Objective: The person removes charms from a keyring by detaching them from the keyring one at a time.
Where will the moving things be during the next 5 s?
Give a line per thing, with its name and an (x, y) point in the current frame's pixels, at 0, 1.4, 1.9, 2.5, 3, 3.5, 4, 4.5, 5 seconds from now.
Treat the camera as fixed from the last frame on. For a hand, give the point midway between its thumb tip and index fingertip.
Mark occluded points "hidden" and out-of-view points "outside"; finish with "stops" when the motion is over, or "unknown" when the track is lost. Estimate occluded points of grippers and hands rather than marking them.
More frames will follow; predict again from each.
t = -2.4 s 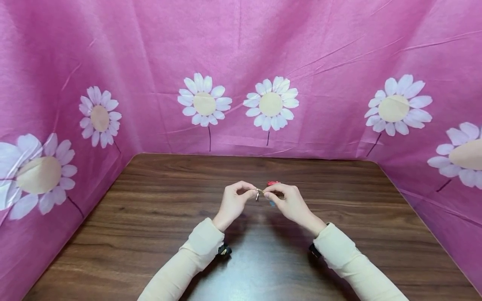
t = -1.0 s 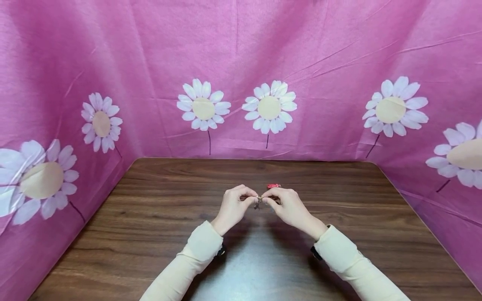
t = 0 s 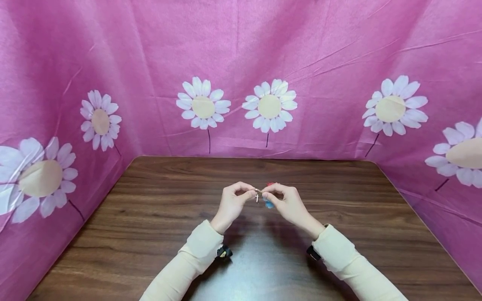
metal keyring with silver key: (257, 196) (257, 203) (256, 198) (256, 196) (254, 190) (247, 192) (248, 193) (243, 191) (241, 193)
blue charm with gold ring: (269, 204) (269, 210) (267, 205) (268, 203) (269, 202) (279, 202) (280, 197) (275, 194) (277, 194)
left hand: (261, 192) (263, 199) (260, 195) (261, 193) (257, 187) (253, 190) (253, 191) (246, 189) (241, 191)
right hand: (267, 196) (266, 202) (265, 198) (266, 195) (269, 195) (280, 192) (288, 189) stops

